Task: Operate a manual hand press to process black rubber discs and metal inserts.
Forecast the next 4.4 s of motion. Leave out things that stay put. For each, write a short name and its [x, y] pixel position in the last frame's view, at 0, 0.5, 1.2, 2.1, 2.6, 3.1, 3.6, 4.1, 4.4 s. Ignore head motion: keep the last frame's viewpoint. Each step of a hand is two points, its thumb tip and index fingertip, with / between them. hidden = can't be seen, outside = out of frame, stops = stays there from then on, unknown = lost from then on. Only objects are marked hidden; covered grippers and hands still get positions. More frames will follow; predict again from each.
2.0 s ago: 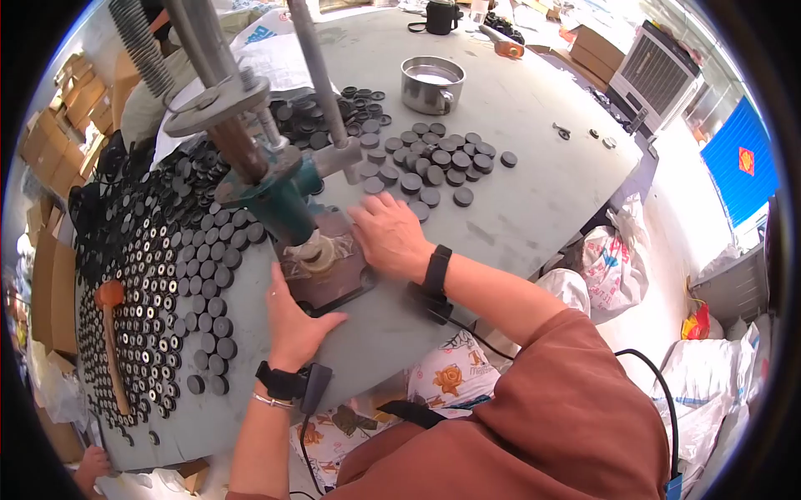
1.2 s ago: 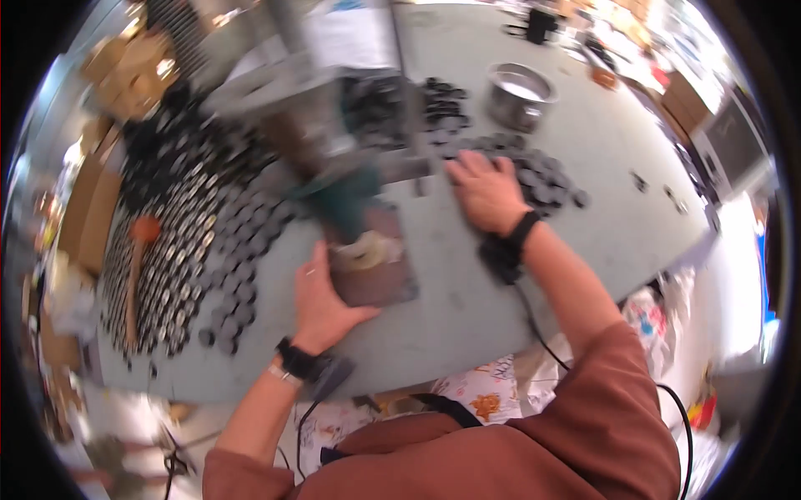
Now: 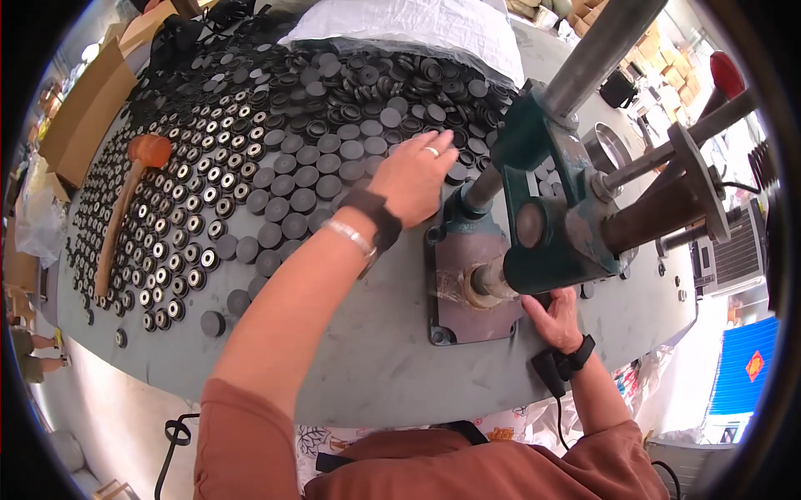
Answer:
left hand: [432, 172]/[457, 153] [394, 239]/[412, 205] [446, 181]/[446, 140] [336, 211]/[360, 196] [328, 230]/[345, 215] [333, 178]/[326, 141] [373, 230]/[370, 182] [363, 152]/[361, 127] [370, 151]/[376, 132]
right hand: [524, 300]/[525, 279] [524, 299]/[523, 283] [519, 299]/[522, 279] [502, 289]/[510, 271] [510, 289]/[516, 271] [519, 288]/[526, 270] [522, 287]/[529, 265] [521, 286]/[531, 274] [522, 284]/[530, 273]

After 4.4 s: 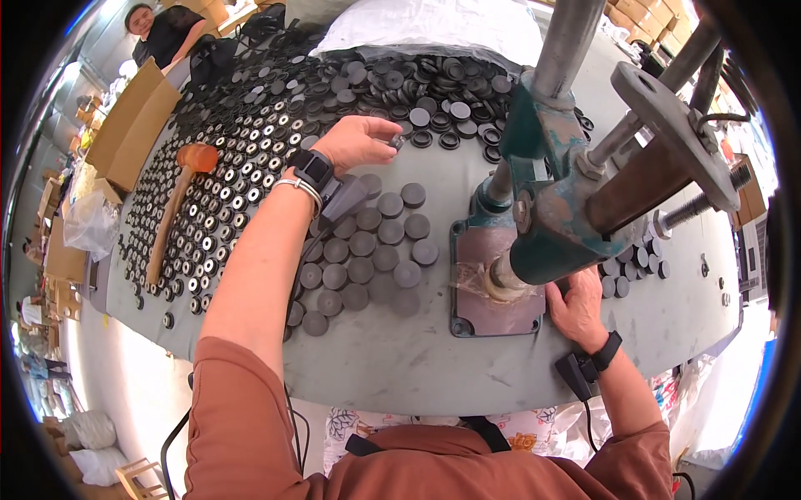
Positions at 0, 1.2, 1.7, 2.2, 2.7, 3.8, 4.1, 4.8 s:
left hand: [392, 151]/[399, 132] [360, 181]/[365, 158] [428, 125]/[420, 109] [445, 115]/[439, 104] [468, 136]/[451, 116] [340, 178]/[337, 149] [350, 212]/[352, 182] [317, 192]/[329, 170]

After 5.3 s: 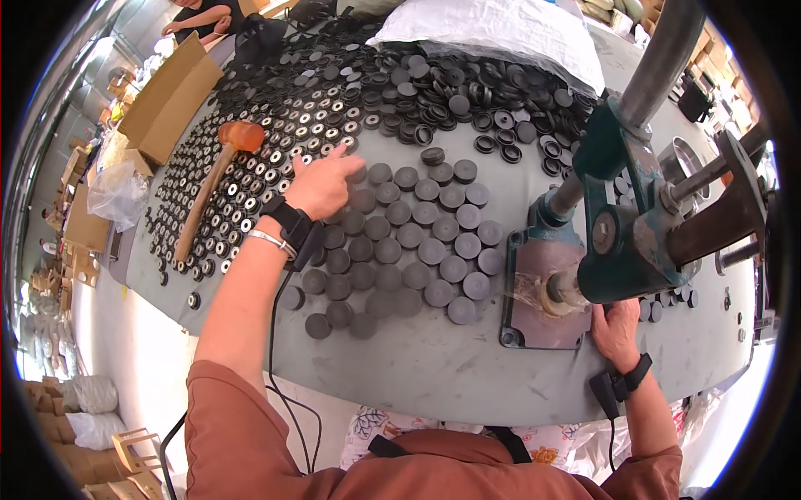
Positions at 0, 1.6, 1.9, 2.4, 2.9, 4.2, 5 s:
left hand: [336, 183]/[361, 168] [503, 148]/[519, 137] [516, 157]/[533, 144] [474, 214]/[485, 192] [453, 417]/[472, 381] [458, 424]/[474, 386] [460, 424]/[477, 384]
right hand: [594, 301]/[598, 284] [601, 332]/[598, 309] [594, 327]/[595, 302] [584, 294]/[593, 285] [579, 256]/[580, 239] [605, 199]/[608, 181] [643, 223]/[640, 219]

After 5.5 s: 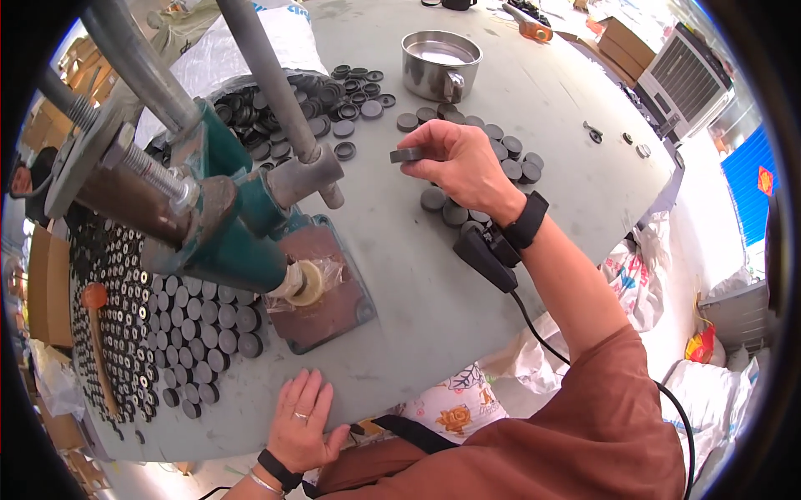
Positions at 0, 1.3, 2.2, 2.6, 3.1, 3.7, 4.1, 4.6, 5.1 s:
black rubber disc: [456, 175] [456, 175] [489, 163] [499, 175] [504, 188] [432, 252] stops
right hand: [406, 171]/[405, 152] [343, 152]/[345, 143] [481, 173]/[498, 158] [487, 190]/[496, 162] [521, 174]/[500, 194] [494, 211]/[512, 198] [502, 215]/[506, 195] [521, 220]/[508, 206] [527, 195]/[512, 216]

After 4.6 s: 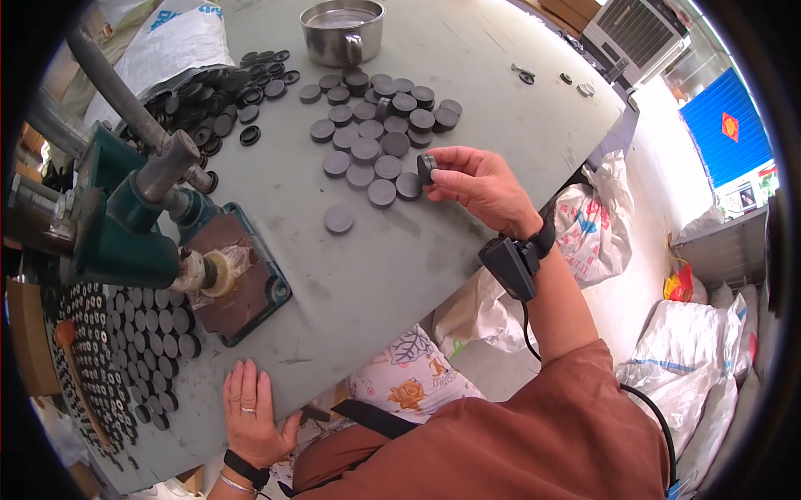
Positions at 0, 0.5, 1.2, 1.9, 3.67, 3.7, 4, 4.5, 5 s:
left hand: [291, 414]/[264, 374] [292, 413]/[262, 373] [306, 407]/[275, 366] [244, 359]/[216, 332] [163, 275]/[160, 251] [164, 279]/[161, 255] [157, 259]/[151, 246] [200, 273]/[195, 245] [204, 310]/[193, 276]
right hand: [437, 169]/[425, 158] [443, 143]/[430, 168] [347, 211]/[325, 173] [259, 176]/[266, 168] [261, 228]/[259, 209] [261, 228]/[259, 208] [262, 230]/[260, 208] [258, 232]/[259, 212] [282, 193]/[283, 170]

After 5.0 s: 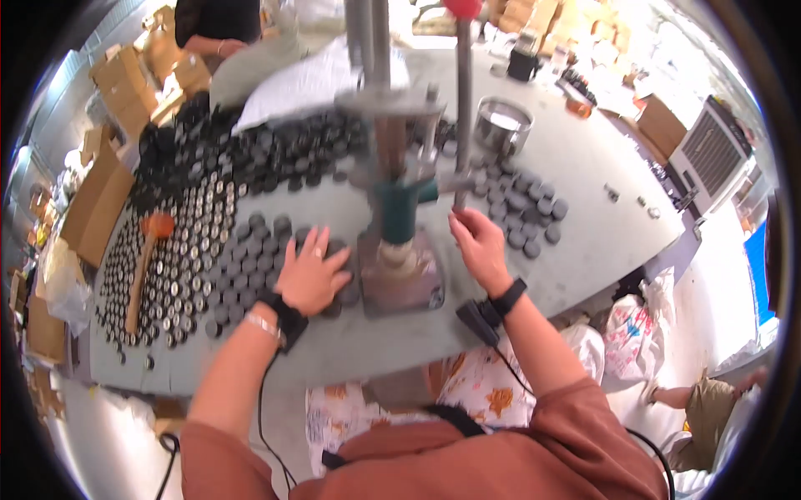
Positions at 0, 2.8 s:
left hand: [343, 278]/[345, 250] [385, 274]/[369, 258]
right hand: [452, 222]/[453, 209] outside/[455, 7]

